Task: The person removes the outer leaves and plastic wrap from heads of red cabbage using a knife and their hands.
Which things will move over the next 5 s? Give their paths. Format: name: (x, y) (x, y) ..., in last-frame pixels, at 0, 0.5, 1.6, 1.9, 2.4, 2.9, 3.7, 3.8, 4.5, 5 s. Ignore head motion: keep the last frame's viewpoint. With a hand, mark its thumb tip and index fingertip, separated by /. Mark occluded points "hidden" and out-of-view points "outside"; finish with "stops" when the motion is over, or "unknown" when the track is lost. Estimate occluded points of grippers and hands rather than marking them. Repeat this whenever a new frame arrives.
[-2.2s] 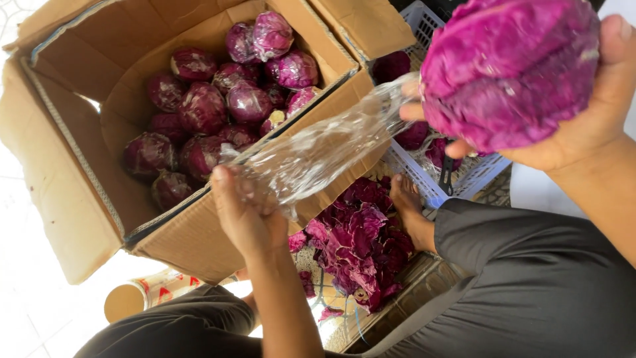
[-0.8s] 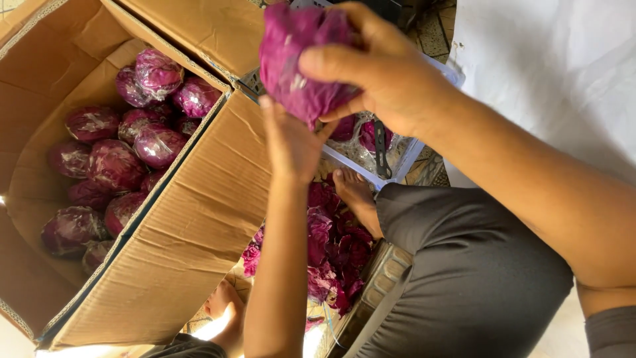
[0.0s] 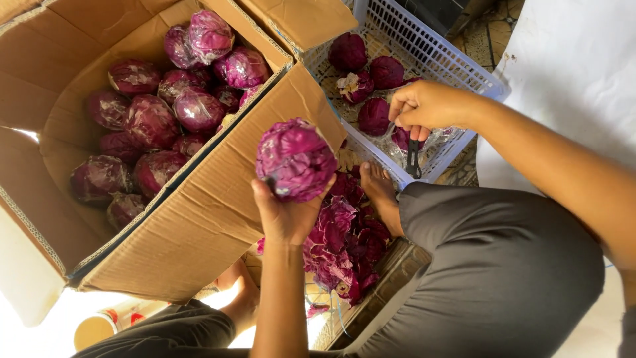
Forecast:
red cabbage head with loose outer leaves: (295, 161) (300, 171) (259, 166) (246, 165) (254, 169) (252, 171) (258, 177) (267, 173) (283, 171) (270, 171)
black utility knife: (413, 156) (412, 168) (300, 178) (278, 196) (293, 200) (278, 212) (299, 195) (305, 170) (374, 165) (336, 189)
left hand: (249, 176)/(291, 133) (277, 197)/(287, 137) (233, 204)/(264, 149) (252, 208)/(239, 153) (238, 206)/(249, 157) (240, 202)/(253, 165) (248, 209)/(252, 158) (261, 206)/(256, 161) (270, 209)/(275, 151) (260, 204)/(257, 160)
right hand: (399, 122)/(390, 119) (399, 148)/(413, 119) (322, 168)/(267, 106) (304, 191)/(268, 143) (315, 196)/(278, 143) (309, 208)/(265, 170) (325, 189)/(279, 154) (339, 168)/(294, 131) (352, 100)/(316, 59) (347, 189)/(291, 137)

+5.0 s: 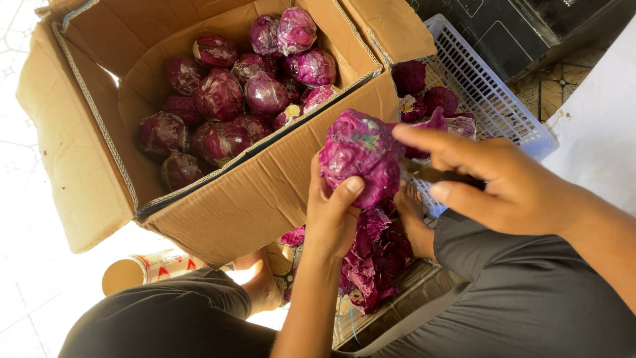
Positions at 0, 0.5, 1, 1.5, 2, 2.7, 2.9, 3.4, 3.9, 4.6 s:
red cabbage head with loose outer leaves: (362, 157) (361, 160) (369, 165) (377, 168) (378, 173) (361, 155) (357, 152) (366, 155) (366, 156) (360, 156)
black utility knife: (455, 179) (447, 174) (452, 169) (495, 186) (513, 176) (528, 118) (497, 145) (438, 157) (421, 154) (427, 170)
left hand: (357, 183)/(342, 147) (352, 182)/(345, 145) (366, 191)/(352, 150) (375, 206)/(351, 145) (369, 214)/(357, 147) (341, 180)/(356, 144) (335, 175)/(352, 137) (336, 174)/(362, 142) (362, 181)/(346, 149) (350, 172)/(347, 151)
right hand: (438, 188)/(402, 129) (430, 184)/(401, 132) (430, 176)/(401, 128) (444, 139)/(403, 129) (463, 110)/(431, 107) (589, 28)/(524, 49) (500, 85)/(443, 81) (433, 169)/(406, 114) (429, 159)/(401, 129) (411, 175)/(393, 129)

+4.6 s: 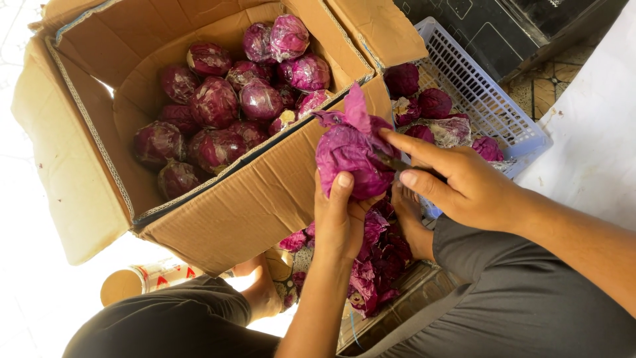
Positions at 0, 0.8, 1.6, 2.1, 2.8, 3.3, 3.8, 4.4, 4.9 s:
red cabbage head with loose outer leaves: (356, 159) (354, 161) (356, 163) (355, 162) (354, 164) (360, 166) (357, 166) (361, 171) (361, 176)
black utility knife: (422, 172) (421, 167) (406, 163) (398, 166) (397, 161) (406, 164) (401, 161) (428, 167) (430, 176)
left hand: (347, 176)/(343, 155) (351, 178)/(338, 156) (350, 176)/(342, 158) (348, 174)/(340, 159) (352, 178)/(337, 157) (352, 181)/(341, 152) (355, 182)/(335, 154) (356, 192)/(349, 153) (350, 188)/(354, 145)
right hand: (407, 177)/(388, 132) (405, 172)/(394, 127) (411, 174)/(392, 119) (404, 174)/(388, 119) (404, 170)/(391, 120) (414, 172)/(393, 130) (408, 170)/(392, 130) (411, 172)/(404, 146) (412, 176)/(409, 177)

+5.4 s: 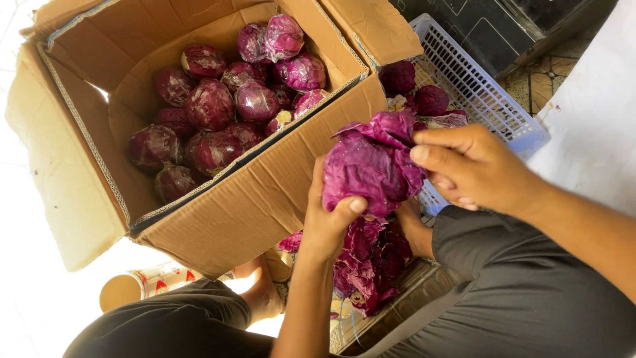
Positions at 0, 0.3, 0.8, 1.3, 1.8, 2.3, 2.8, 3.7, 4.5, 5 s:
red cabbage head with loose outer leaves: (370, 173) (364, 175) (362, 178) (358, 189) (355, 184) (351, 184) (351, 180) (385, 221) (358, 163) (421, 157)
black utility knife: (429, 174) (491, 205) (484, 208) (486, 178) (466, 211) (455, 221) (456, 233) (439, 191) (447, 187) (491, 162)
left hand: (362, 201)/(350, 156) (350, 191)/(362, 168) (341, 190)/(364, 157) (316, 192)/(365, 171) (324, 187)/(358, 157) (323, 195)/(349, 156) (338, 206)/(342, 156) (362, 260)/(388, 172) (375, 216)/(324, 143) (374, 222)/(369, 165)
right hand: (419, 163)/(398, 144) (422, 164)/(390, 151) (417, 153)/(441, 184) (440, 135)/(470, 175) (418, 178)/(386, 146) (414, 199)/(391, 157) (404, 188)/(410, 204) (417, 153)/(394, 149) (400, 191)/(392, 126) (461, 153)/(420, 105)

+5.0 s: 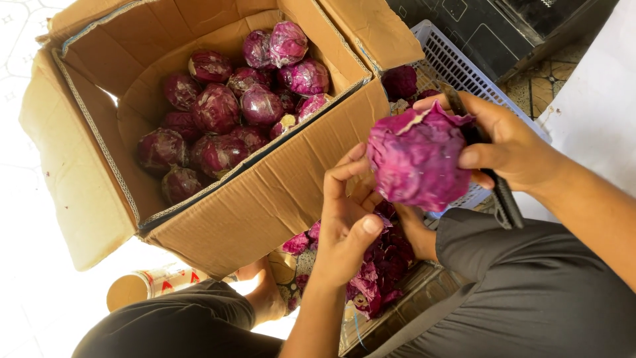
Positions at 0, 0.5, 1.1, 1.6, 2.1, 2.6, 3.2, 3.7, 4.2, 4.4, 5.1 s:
red cabbage head with loose outer leaves: (419, 159) (430, 166) (417, 168) (428, 178) (429, 191) (421, 196) (364, 169) (362, 168) (367, 169) (367, 169) (377, 173)
black utility knife: (487, 164) (489, 208) (482, 207) (492, 201) (487, 201) (477, 183) (424, 191) (410, 181) (408, 177) (408, 174) (429, 193)
left hand: (373, 221)/(369, 167) (421, 218)/(362, 154) (394, 198)/(375, 153) (429, 229)/(377, 155) (444, 237)/(389, 160) (437, 249)/(392, 164) (394, 201)/(329, 148) (391, 198)/(323, 148) (396, 199)/(332, 149) (396, 199)/(331, 150) (404, 204)/(344, 149)
right hand: (458, 155)/(419, 110) (426, 116)/(389, 123) (396, 118)/(385, 147) (418, 111)/(406, 133) (417, 115)/(395, 142) (425, 121)/(392, 135) (411, 202)/(384, 149) (414, 193)/(386, 148) (414, 188)/(385, 141) (414, 187)/(388, 136) (420, 201)/(389, 139)

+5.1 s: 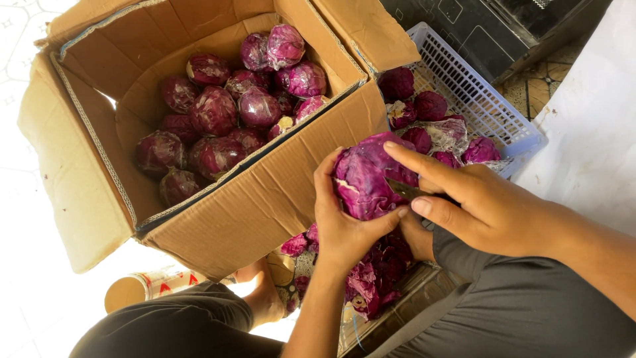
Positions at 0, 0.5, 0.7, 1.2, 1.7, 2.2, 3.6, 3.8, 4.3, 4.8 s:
red cabbage head with loose outer leaves: (375, 177) (376, 178) (375, 178) (378, 178) (382, 184) (370, 182) (374, 205) (378, 206) (384, 217) (385, 209)
black utility knife: (427, 197) (417, 180) (420, 180) (487, 208) (489, 201) (434, 182) (441, 194) (448, 192) (454, 195) (458, 172)
left hand: (402, 207)/(342, 153) (403, 209)/(343, 151) (402, 209)/(341, 151) (404, 211)/(343, 150) (395, 223)/(353, 153) (383, 218)/(344, 153) (371, 247)/(359, 166) (374, 250)/(363, 167) (373, 261)/(373, 174) (397, 254)/(364, 169)
right hand: (418, 204)/(386, 143) (422, 193)/(389, 150) (425, 191)/(390, 148) (436, 167)/(395, 142) (439, 159)/(400, 131) (427, 191)/(400, 142) (435, 203)/(393, 158) (431, 205)/(394, 160) (436, 209)/(394, 169) (439, 181)/(400, 161)

